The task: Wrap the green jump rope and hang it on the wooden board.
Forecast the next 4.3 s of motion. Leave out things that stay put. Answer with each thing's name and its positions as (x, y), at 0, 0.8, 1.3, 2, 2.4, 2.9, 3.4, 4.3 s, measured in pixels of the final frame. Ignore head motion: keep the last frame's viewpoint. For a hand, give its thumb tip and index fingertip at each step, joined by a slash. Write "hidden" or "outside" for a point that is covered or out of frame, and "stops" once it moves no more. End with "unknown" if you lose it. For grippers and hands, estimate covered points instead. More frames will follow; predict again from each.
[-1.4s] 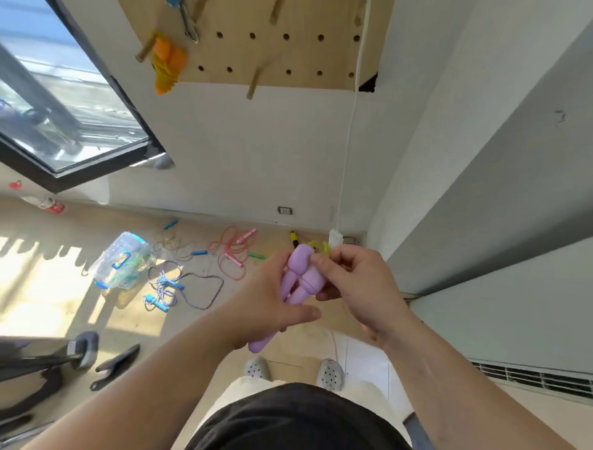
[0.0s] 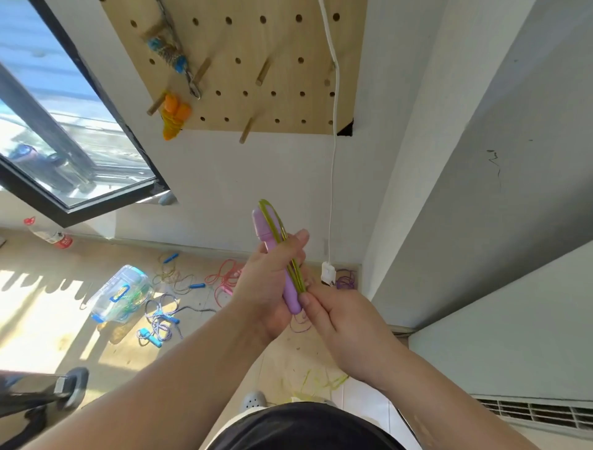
green jump rope with purple handles: (279, 255) (289, 273) (312, 289) (314, 297) (316, 291) (309, 282) (317, 284) (324, 282)
left hand: (309, 235)/(299, 244) (314, 256)/(329, 235) (305, 284)/(307, 266) (311, 321)/(305, 300) (300, 295)/(302, 287) (284, 288)/(289, 278) (306, 296)/(293, 296) (311, 282)/(308, 279)
right hand: (303, 297)/(306, 319) (297, 319)/(288, 271) (326, 302)/(329, 298) (326, 305)/(328, 289) (332, 294)/(332, 288) (320, 301)/(327, 262) (348, 279)/(351, 260) (349, 279)/(340, 289)

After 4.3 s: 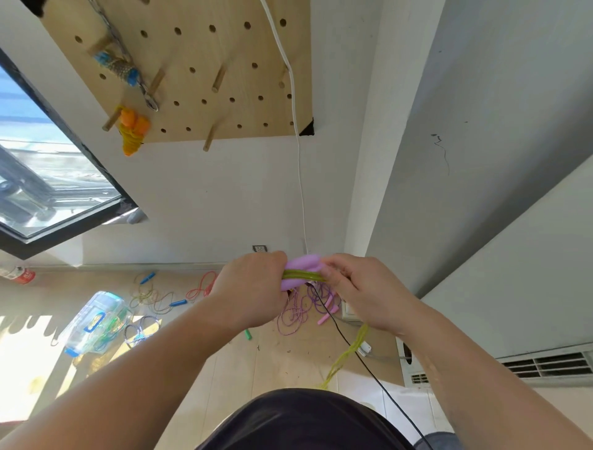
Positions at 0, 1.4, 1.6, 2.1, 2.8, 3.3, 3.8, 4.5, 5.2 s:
green jump rope with purple handles: (296, 274) (244, 292) (226, 261) (202, 194) (171, 192) (172, 251) (185, 222) (201, 205) (181, 174)
left hand: (284, 275)/(281, 273) (217, 290)/(218, 291) (201, 254)/(206, 257) (194, 204)/(192, 199) (167, 218)/(165, 212) (146, 241)/(144, 241) (171, 228)/(178, 227) (194, 216)/(194, 213) (175, 203)/(184, 199)
right hand: (319, 266)/(312, 278) (268, 273)/(278, 262) (245, 241)/(254, 235) (228, 208)/(220, 193) (188, 193)/(205, 215) (198, 231)/(202, 231) (192, 215)/(202, 221) (208, 222)/(203, 202) (201, 177)/(201, 182)

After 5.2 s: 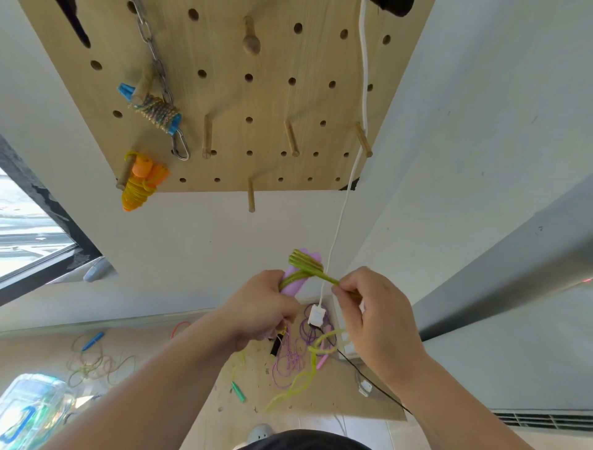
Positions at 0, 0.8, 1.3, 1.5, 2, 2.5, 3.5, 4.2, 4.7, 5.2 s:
green jump rope with purple handles: (296, 276) (290, 300) (293, 306) (290, 300) (290, 289) (296, 285) (302, 269) (308, 292) (314, 275) (307, 266)
left hand: (294, 316)/(290, 304) (299, 331)/(305, 314) (300, 332)/(309, 318) (301, 323)/(311, 312) (301, 306)/(311, 298) (306, 304)/(318, 296) (300, 289)/(293, 268) (318, 298)/(328, 305) (331, 321)/(313, 278) (296, 298)/(292, 292)
right hand: (339, 285)/(342, 294) (332, 271)/(327, 290) (334, 274)/(309, 256) (321, 273)/(296, 268) (315, 273)/(311, 281) (323, 269)/(318, 253) (318, 262)/(308, 251) (325, 277)/(315, 273) (322, 270)/(321, 263) (327, 269)/(313, 251)

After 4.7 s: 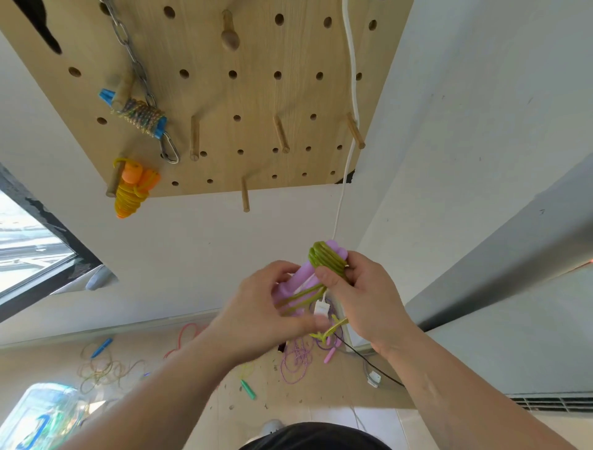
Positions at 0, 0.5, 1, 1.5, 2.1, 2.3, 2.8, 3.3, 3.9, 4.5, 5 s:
green jump rope with purple handles: (309, 274) (301, 265) (307, 283) (301, 273) (311, 284) (316, 273) (309, 264) (305, 273) (318, 274) (319, 258) (315, 255)
left hand: (327, 321)/(308, 277) (292, 299)/(288, 292) (312, 320)/(318, 304) (304, 300)/(314, 286) (316, 298)/(321, 304) (333, 310)/(304, 259) (311, 298)/(300, 276) (307, 295)/(309, 287) (312, 278)/(319, 285) (304, 290)/(301, 268) (311, 291)/(317, 273)
right hand: (317, 268)/(315, 262) (321, 267)/(306, 250) (325, 272)/(315, 279) (334, 268)/(334, 259) (327, 272)/(320, 253) (326, 268)/(329, 248) (325, 269)/(322, 239) (322, 268)/(322, 229) (317, 262)/(327, 253) (328, 250)/(337, 251) (332, 262)/(334, 231)

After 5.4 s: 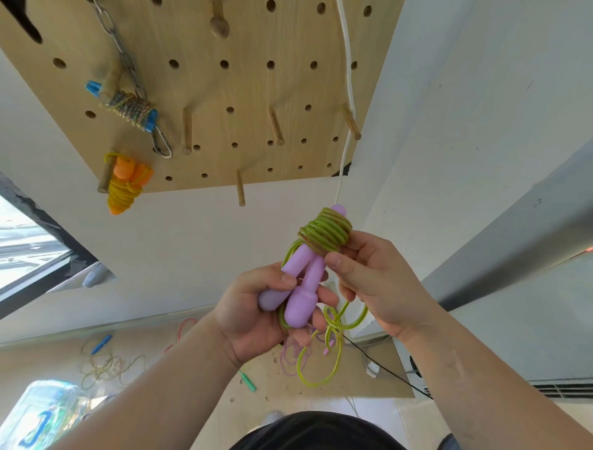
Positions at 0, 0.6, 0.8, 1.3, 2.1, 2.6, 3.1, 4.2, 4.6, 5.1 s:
green jump rope with purple handles: (311, 258) (316, 245) (310, 236) (322, 259) (323, 245) (315, 234) (321, 233) (332, 245) (325, 239) (316, 231)
left hand: (308, 291)/(332, 282) (316, 280)/(292, 257) (309, 268)/(294, 255) (309, 278)/(339, 283) (324, 287)/(310, 241) (312, 265)/(297, 240) (310, 261)/(306, 250) (330, 288)/(312, 258) (318, 268)/(309, 258) (312, 255)/(301, 251)
right hand: (327, 256)/(318, 249) (328, 244)/(318, 243) (335, 244)/(323, 242) (331, 257)/(332, 254) (323, 232)/(331, 256) (336, 241)/(334, 230) (337, 253)/(341, 261) (324, 242)/(332, 241) (344, 251)/(334, 236) (340, 243)/(343, 238)

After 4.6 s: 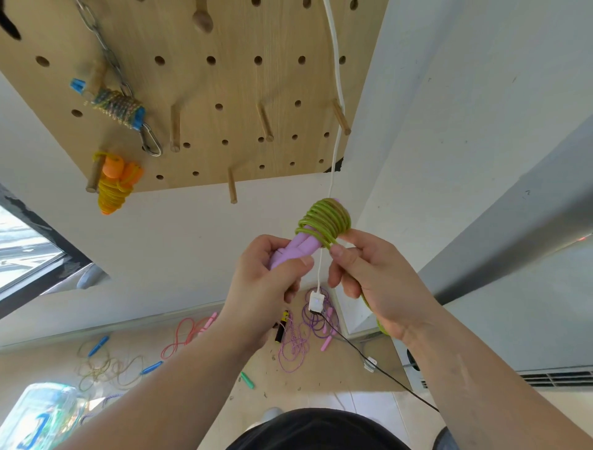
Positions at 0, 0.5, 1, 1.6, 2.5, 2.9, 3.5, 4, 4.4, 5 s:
green jump rope with purple handles: (313, 234) (303, 226) (321, 238) (321, 234) (321, 234) (327, 231) (320, 221) (316, 222) (322, 233) (321, 238)
left hand: (306, 263)/(298, 253) (300, 249)/(290, 246) (292, 238)/(336, 250) (332, 285)/(304, 236) (306, 245)/(321, 254) (308, 237)/(324, 254) (323, 252)/(293, 233) (304, 236)/(309, 238) (292, 234)/(332, 251) (319, 271)/(290, 243)
right hand: (332, 245)/(322, 230) (327, 237)/(331, 232) (342, 248)/(329, 223) (334, 241)/(330, 248) (331, 240)/(322, 230) (334, 234)/(331, 239) (336, 230)/(324, 233) (324, 245)/(325, 247) (322, 243)/(322, 231) (321, 240)/(319, 261)

